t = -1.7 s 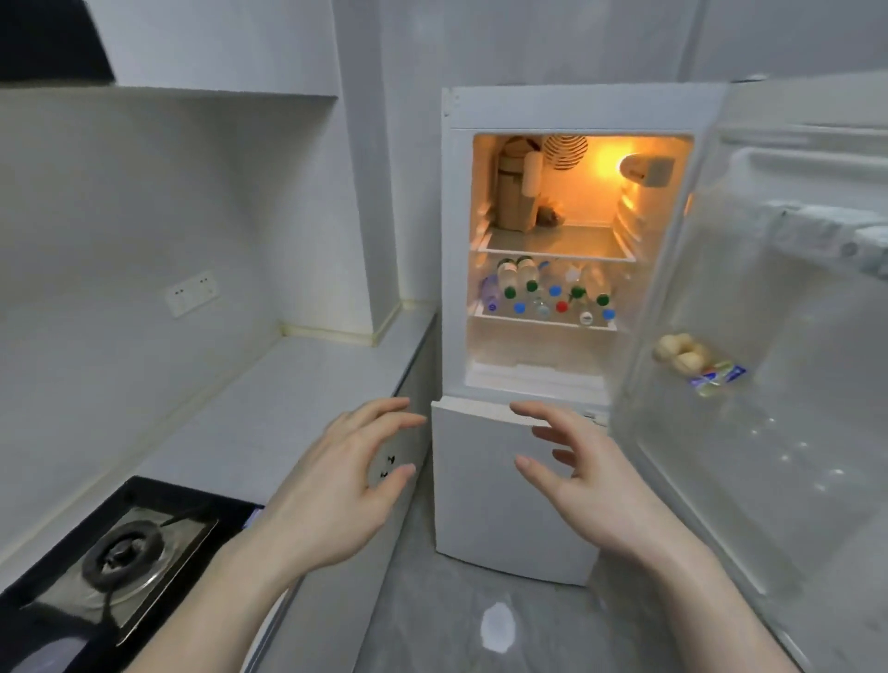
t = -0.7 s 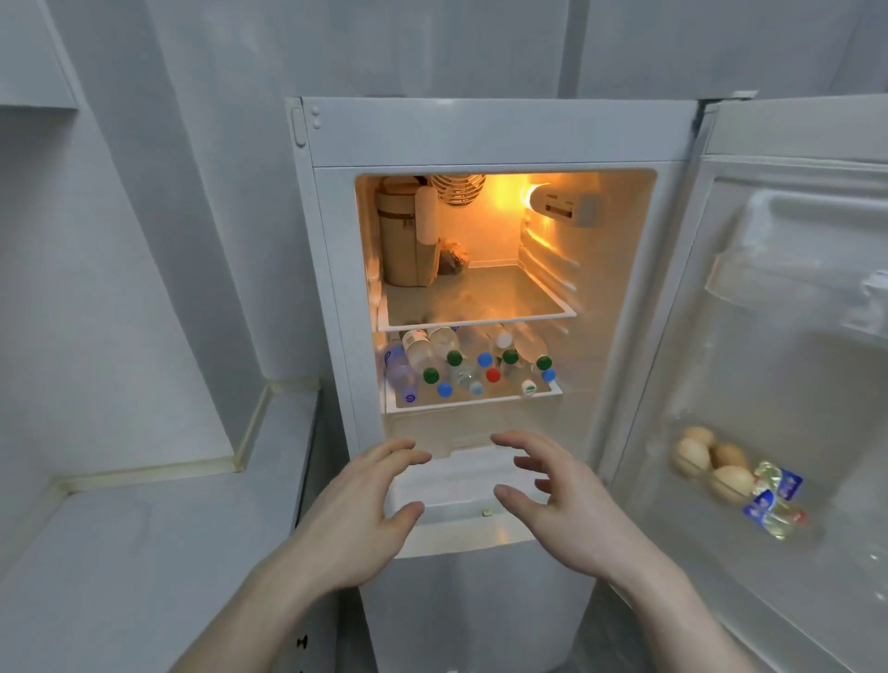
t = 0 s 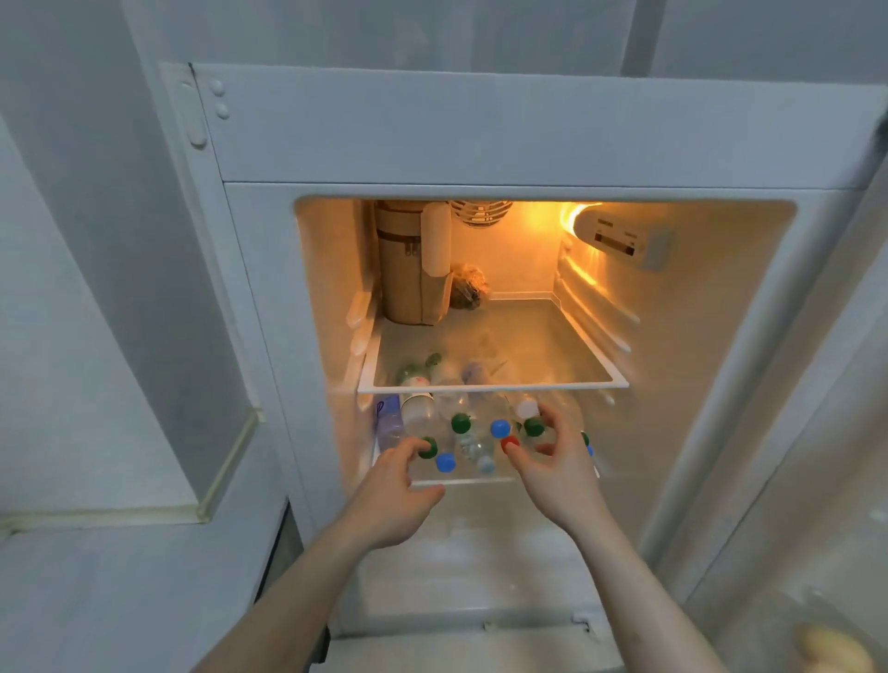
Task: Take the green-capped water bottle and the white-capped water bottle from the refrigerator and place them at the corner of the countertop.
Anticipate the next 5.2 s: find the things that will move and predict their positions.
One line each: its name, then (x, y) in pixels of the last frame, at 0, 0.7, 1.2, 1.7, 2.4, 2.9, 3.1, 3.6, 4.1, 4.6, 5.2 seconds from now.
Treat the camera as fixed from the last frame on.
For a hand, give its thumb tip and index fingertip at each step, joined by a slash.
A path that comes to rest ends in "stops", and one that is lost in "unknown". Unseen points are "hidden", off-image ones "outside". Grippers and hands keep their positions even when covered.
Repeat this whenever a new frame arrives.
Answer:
green-capped water bottle: (420, 413) (417, 399) (414, 430) outside outside hidden hidden hidden hidden hidden hidden
white-capped water bottle: (516, 395) (512, 382) (527, 414) (474, 568) outside hidden hidden hidden hidden hidden hidden
left hand: (442, 483)/(431, 447) (426, 426)/(407, 432) (408, 464)/(403, 470) (310, 659)/(301, 672) outside unknown
right hand: (507, 442)/(532, 407) (515, 382)/(518, 387) (549, 434)/(553, 420) (501, 557)/(502, 557) outside unknown

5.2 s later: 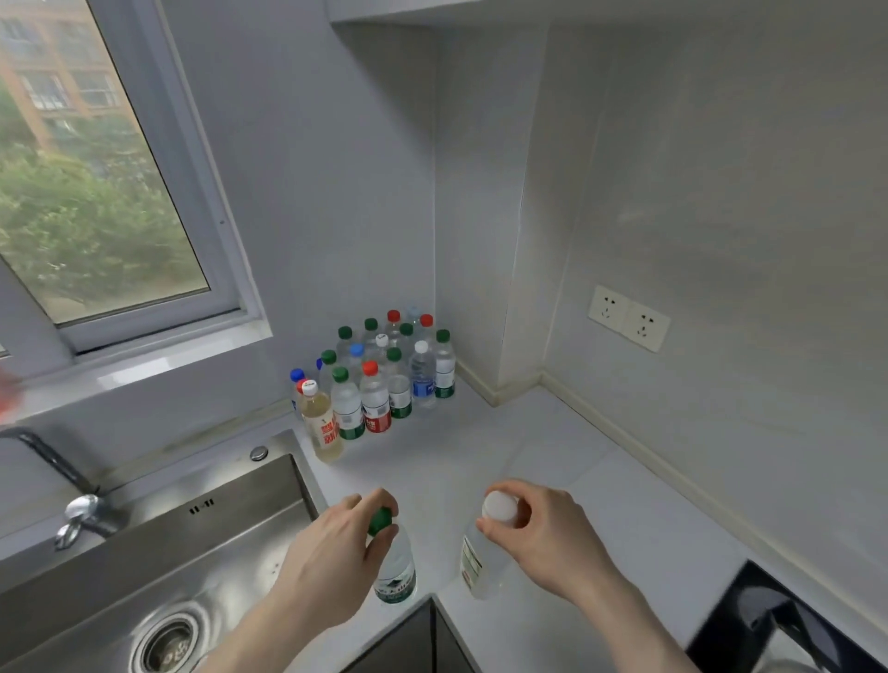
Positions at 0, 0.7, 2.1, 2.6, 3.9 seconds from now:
green-capped water bottle: (393, 562) (328, 450) (322, 408) (317, 403) (299, 437)
white-capped water bottle: (487, 554) (384, 441) (339, 391) (338, 393) (327, 425)
left hand: (394, 515)/(391, 507) (343, 433)/(342, 426) (327, 409)/(328, 392) (327, 400)/(323, 389) (509, 566)/(533, 543)
right hand: (476, 519)/(487, 504) (410, 447)/(417, 441) (343, 403)/(350, 400) (348, 402)/(354, 393) (580, 665)/(607, 604)

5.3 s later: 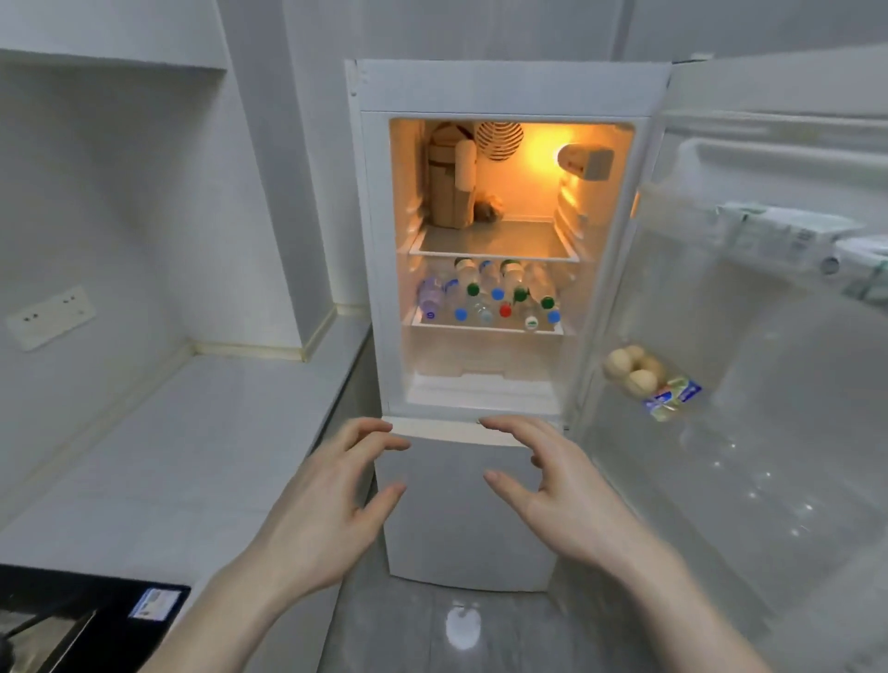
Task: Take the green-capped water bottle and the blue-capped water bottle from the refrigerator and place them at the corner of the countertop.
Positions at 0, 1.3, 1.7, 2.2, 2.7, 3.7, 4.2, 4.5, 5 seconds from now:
green-capped water bottle: (469, 276) (469, 276) (469, 276) (472, 271) (468, 272) (463, 269) (439, 308) (400, 365) (306, 430)
blue-capped water bottle: (493, 279) (493, 279) (493, 279) (495, 275) (494, 275) (508, 266) (488, 284) (459, 335) (354, 395)
left hand: (402, 475)/(409, 441) (467, 291)/(467, 278) (480, 290)/(475, 278) (482, 291)/(488, 278) (462, 297)/(477, 281) (457, 255)/(456, 250) (434, 278)/(431, 275) (402, 319)/(399, 319) (304, 391)/(299, 392)
right hand: (488, 461)/(482, 411) (494, 287)/(503, 271) (489, 289)/(501, 275) (488, 290)/(493, 278) (498, 298)/(490, 288) (516, 263)/(514, 258) (497, 269)/(493, 262) (466, 303)/(462, 301) (356, 367)/(356, 366)

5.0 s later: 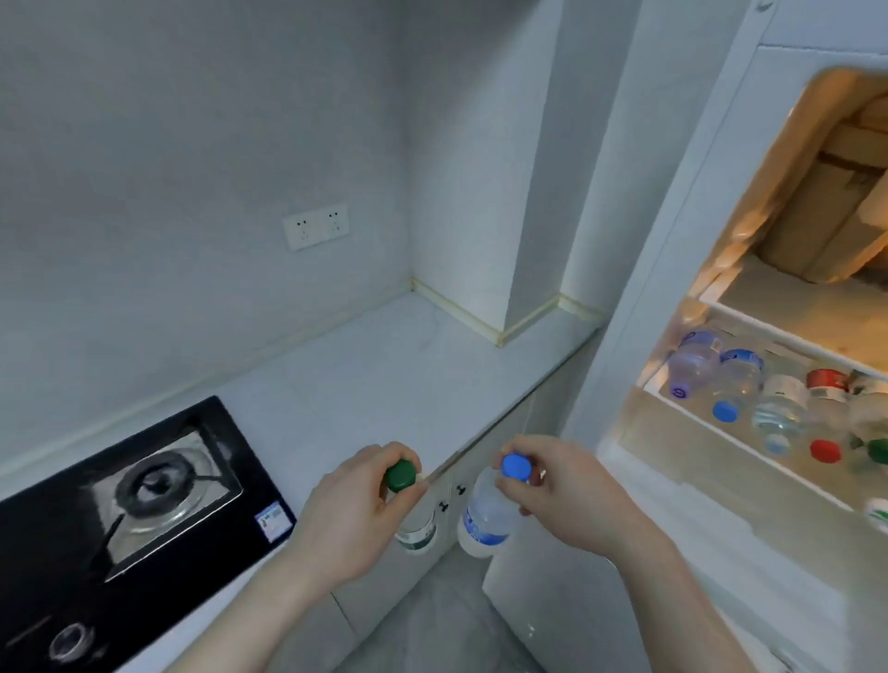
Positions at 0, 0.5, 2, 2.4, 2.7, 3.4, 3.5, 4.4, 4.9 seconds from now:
green-capped water bottle: (413, 516) (249, 606) hidden hidden hidden hidden hidden hidden hidden
blue-capped water bottle: (491, 509) (352, 528) hidden hidden hidden hidden hidden hidden hidden
left hand: (425, 482)/(419, 481) (242, 565)/(231, 565) unknown
right hand: (509, 481)/(511, 482) (351, 500)/(336, 502) unknown

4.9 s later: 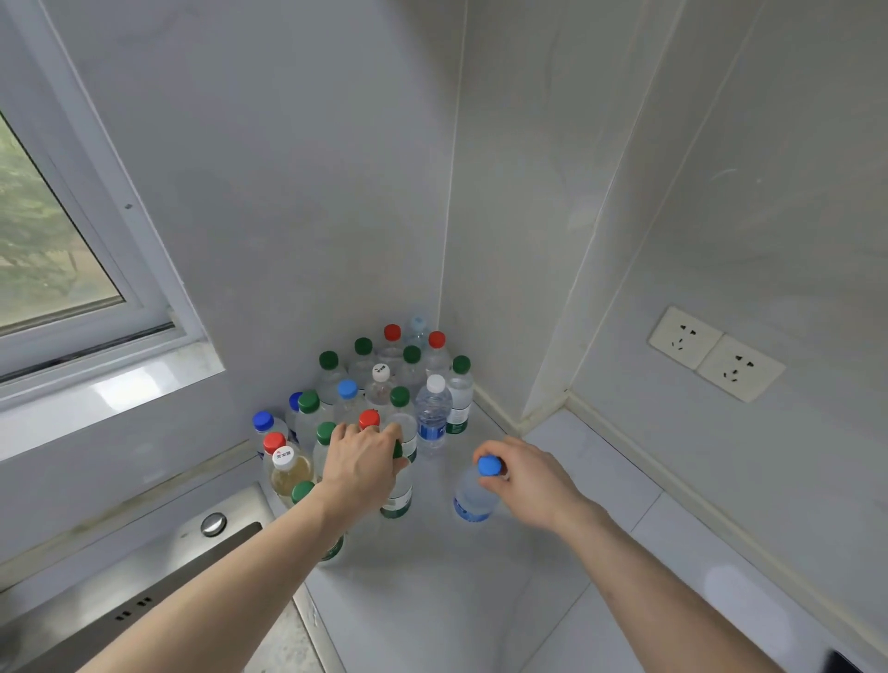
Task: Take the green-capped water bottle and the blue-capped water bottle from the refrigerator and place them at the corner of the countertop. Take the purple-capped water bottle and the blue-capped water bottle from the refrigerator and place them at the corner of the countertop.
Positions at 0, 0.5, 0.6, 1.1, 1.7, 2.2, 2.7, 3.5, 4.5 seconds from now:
blue-capped water bottle: (477, 491) (433, 465) (431, 464) (427, 458) (421, 456) (421, 456) (421, 456) hidden hidden
left hand: (406, 453)/(395, 436) (404, 450)/(404, 428) (397, 459)/(403, 439) (379, 481)/(401, 427) (376, 493)/(398, 431) (483, 607)/(508, 555) outside unknown
right hand: (484, 475)/(477, 465) (440, 444)/(430, 434) (435, 443)/(425, 432) (430, 436)/(425, 413) (456, 510)/(465, 452) (577, 646)/(585, 575) outside unknown

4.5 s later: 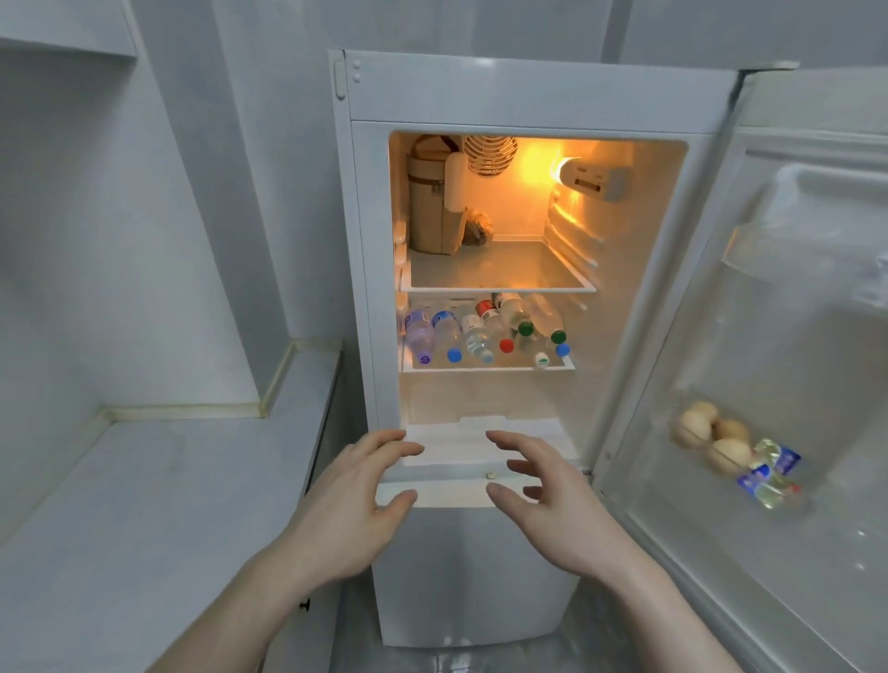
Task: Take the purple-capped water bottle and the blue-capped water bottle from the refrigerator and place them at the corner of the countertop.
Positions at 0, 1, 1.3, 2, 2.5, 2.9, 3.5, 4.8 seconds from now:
purple-capped water bottle: (419, 333) (419, 333) (419, 333) (424, 331) (430, 369) (417, 429) (335, 546) hidden
blue-capped water bottle: (448, 334) (448, 334) (448, 334) (460, 323) (471, 336) (469, 398) (384, 487) outside
left hand: (413, 484)/(422, 440) (431, 361)/(432, 345) (429, 365)/(431, 348) (438, 340)/(437, 332) (429, 327)/(429, 326) (416, 387)/(413, 386) (322, 500)/(313, 501) unknown
right hand: (494, 480)/(490, 430) (454, 359)/(450, 337) (458, 367)/(444, 345) (467, 333)/(468, 324) (478, 309)/(480, 306) (466, 364)/(469, 363) (373, 447)/(373, 445) unknown

